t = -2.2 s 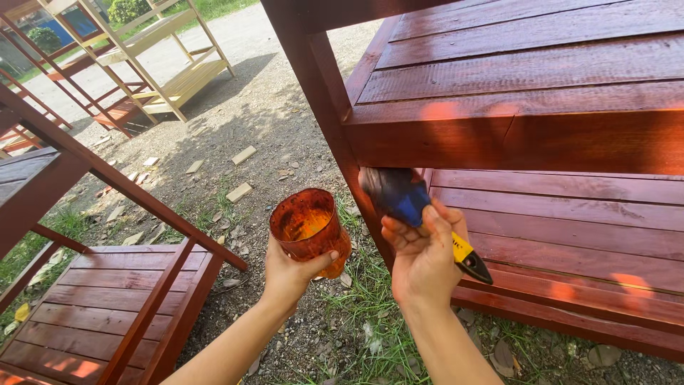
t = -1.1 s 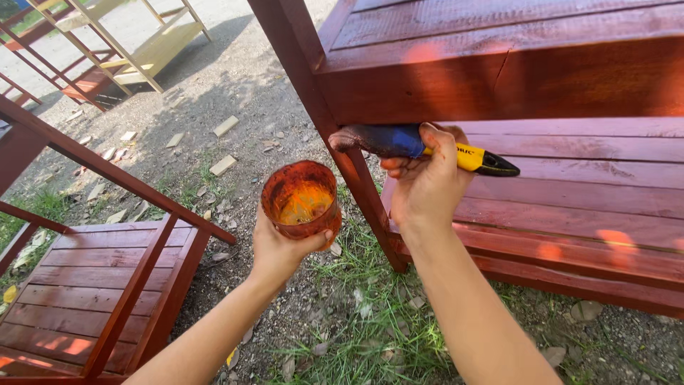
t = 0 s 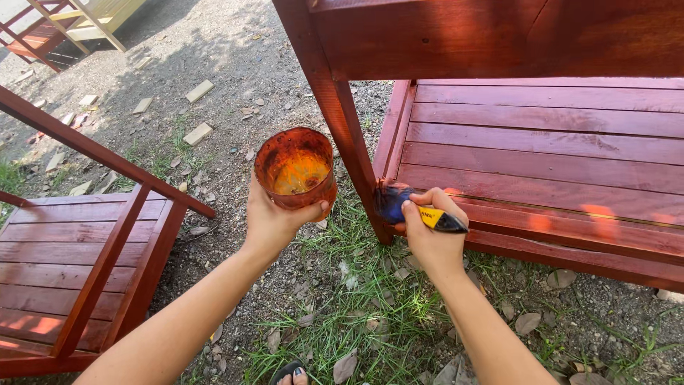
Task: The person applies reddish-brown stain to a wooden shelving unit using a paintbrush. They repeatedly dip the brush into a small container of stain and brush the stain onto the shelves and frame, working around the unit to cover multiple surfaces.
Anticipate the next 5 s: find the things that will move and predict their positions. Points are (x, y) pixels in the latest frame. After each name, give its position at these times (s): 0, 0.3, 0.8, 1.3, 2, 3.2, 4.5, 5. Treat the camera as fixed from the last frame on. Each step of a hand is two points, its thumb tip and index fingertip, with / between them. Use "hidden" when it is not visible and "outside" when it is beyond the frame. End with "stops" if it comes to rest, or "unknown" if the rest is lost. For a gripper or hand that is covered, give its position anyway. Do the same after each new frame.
stain-filled cut plastic bottle cup: (296, 172) (301, 173) (293, 172) (285, 170) (276, 164) (268, 157) (307, 208) (371, 239)
paintbrush with yellow and black handle: (420, 211) (432, 188) (434, 182) (434, 158) (432, 158) (417, 141) (418, 143) (439, 184)
left hand: (325, 203)/(284, 158) (331, 202)/(290, 161) (324, 203)/(281, 164) (317, 198)/(274, 156) (306, 191)/(262, 153) (300, 185)/(253, 144) (325, 245)/(289, 174) (373, 283)/(357, 189)
right hand: (403, 200)/(408, 204) (419, 183)/(422, 188) (423, 174)/(427, 178) (427, 142)/(430, 148) (438, 147)/(441, 146) (418, 155)/(425, 156) (424, 143)/(428, 143) (434, 188)/(437, 174)

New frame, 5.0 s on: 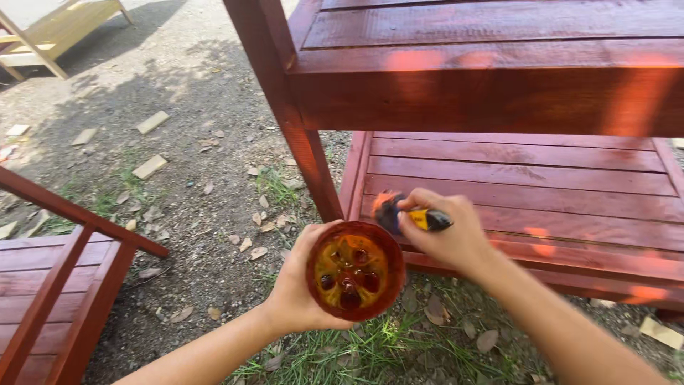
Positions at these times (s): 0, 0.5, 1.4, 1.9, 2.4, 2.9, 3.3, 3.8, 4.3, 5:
stain-filled cut plastic bottle cup: (355, 271) (574, 295) outside outside outside outside outside outside outside (671, 344)
paintbrush with yellow and black handle: (410, 216) outside outside outside outside outside outside outside outside outside
left hand: (359, 314)/(340, 223) (533, 338)/(566, 235) outside outside outside outside/(676, 256) outside/(667, 254) outside outside/(669, 272) outside/(643, 307)
right hand: (407, 219)/(408, 207) outside outside outside outside outside outside outside outside outside

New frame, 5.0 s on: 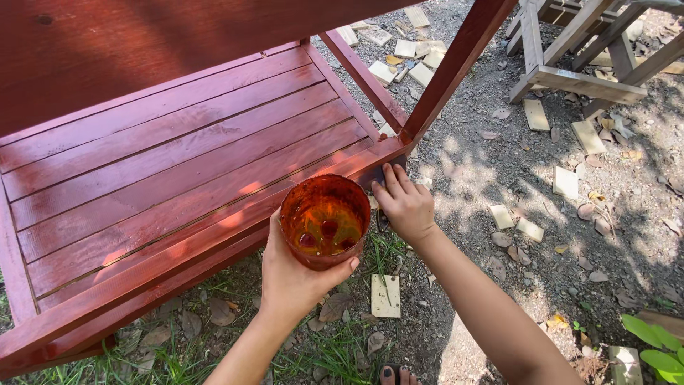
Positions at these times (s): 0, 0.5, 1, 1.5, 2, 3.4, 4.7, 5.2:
stain-filled cut plastic bottle cup: (325, 221) (307, 225) (282, 267) (259, 309) (204, 348) outside (138, 346) (157, 346)
paintbrush with yellow and black handle: (377, 179) (398, 199) (397, 188) (329, 227) (336, 212) (203, 256) (285, 137) (76, 221)
left hand: (354, 257)/(303, 205) (334, 262)/(283, 212) (320, 302)/(262, 243) (280, 341)/(235, 265) (222, 378)/(176, 310) outside (161, 370)/(88, 314) (176, 367)/(107, 316)
right hand: (384, 201)/(378, 189) (397, 201)/(388, 193) (378, 198)/(369, 190) (336, 233)/(325, 225) (328, 218)/(316, 209) (193, 244)/(208, 240) (270, 153)/(279, 144) (72, 242)/(77, 237)

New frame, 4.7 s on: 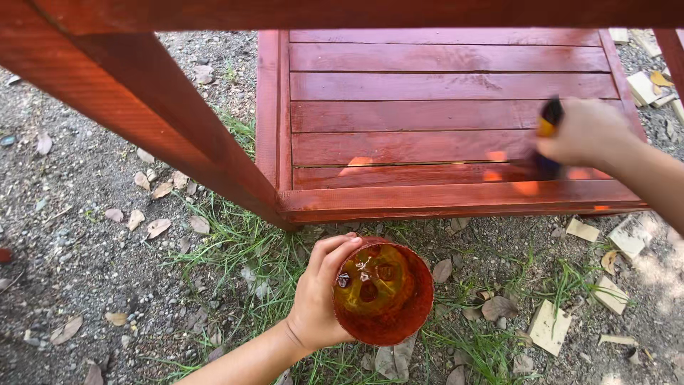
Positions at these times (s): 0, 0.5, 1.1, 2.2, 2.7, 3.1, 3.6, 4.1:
stain-filled cut plastic bottle cup: (382, 291) (388, 297) (466, 269) (560, 159) (479, 317) (422, 300) (398, 301) (271, 326)
paintbrush with yellow and black handle: (548, 137) (344, 138) (646, 148) (598, 154) outside (545, 270) (565, 265) (376, 271)
left hand: (382, 320)/(357, 239) (386, 322)/(363, 247) (466, 317)/(438, 226) (575, 227)/(539, 141) (490, 369)/(468, 265) (441, 345)/(421, 257) (415, 344)/(390, 259) (304, 350)/(256, 290)
right hand: (518, 146)/(529, 140) (335, 156)/(335, 151) (616, 156)/(637, 153) (588, 156)/(603, 144) outside (541, 271)/(553, 263) (566, 263)/(577, 257) (365, 267)/(371, 252)

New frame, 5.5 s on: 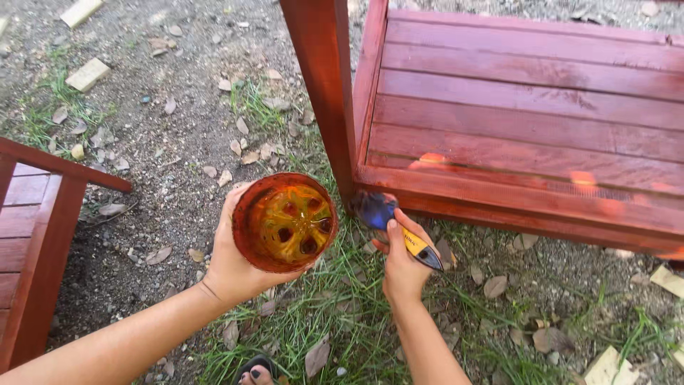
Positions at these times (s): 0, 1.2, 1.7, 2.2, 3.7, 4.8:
stain-filled cut plastic bottle cup: (284, 222) (271, 166) (261, 150) (275, 119) outside hidden
paintbrush with yellow and black handle: (398, 228) (437, 176) (410, 198) (437, 163) hidden hidden
left hand: (306, 265)/(261, 186) (307, 209)/(248, 148) (298, 189)/(234, 132) (311, 157)/(245, 102) (184, 4)/outside unknown
right hand: (393, 222)/(396, 211) (433, 188)/(442, 174) (397, 200)/(404, 185) (403, 153)/(412, 138) unknown

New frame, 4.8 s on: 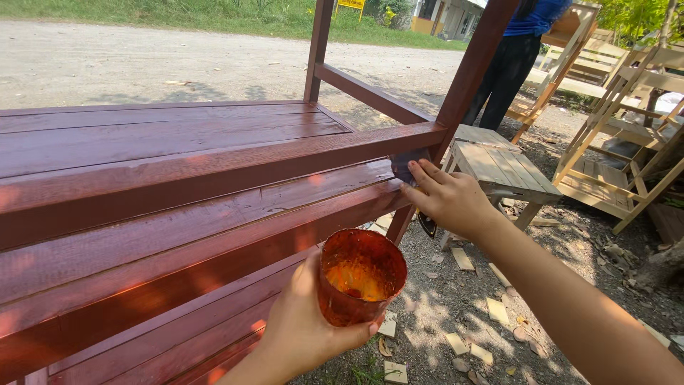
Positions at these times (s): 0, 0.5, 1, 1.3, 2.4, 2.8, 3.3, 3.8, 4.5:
stain-filled cut plastic bottle cup: (360, 277) (363, 272) (360, 273) (334, 281) (213, 319) (298, 249) (314, 218) (143, 222) hidden
paintbrush with yellow and black handle: (415, 182) (430, 174) (392, 180) (416, 167) (368, 169) (400, 158) (393, 144) (339, 165) outside
left hand: (371, 328)/(335, 244) (376, 319)/(339, 247) (366, 326)/(326, 246) (342, 334)/(304, 252) (229, 384)/(173, 289) (301, 326)/(274, 212) (330, 282)/(272, 172) (215, 305)/(15, 136) unknown
right hand: (428, 192)/(409, 182) (431, 205)/(419, 183) (394, 187)/(389, 171) (400, 175)/(399, 161) (341, 179)/(342, 163) (378, 159)/(376, 153) (382, 130)/(391, 142) (336, 153)/(342, 161) outside

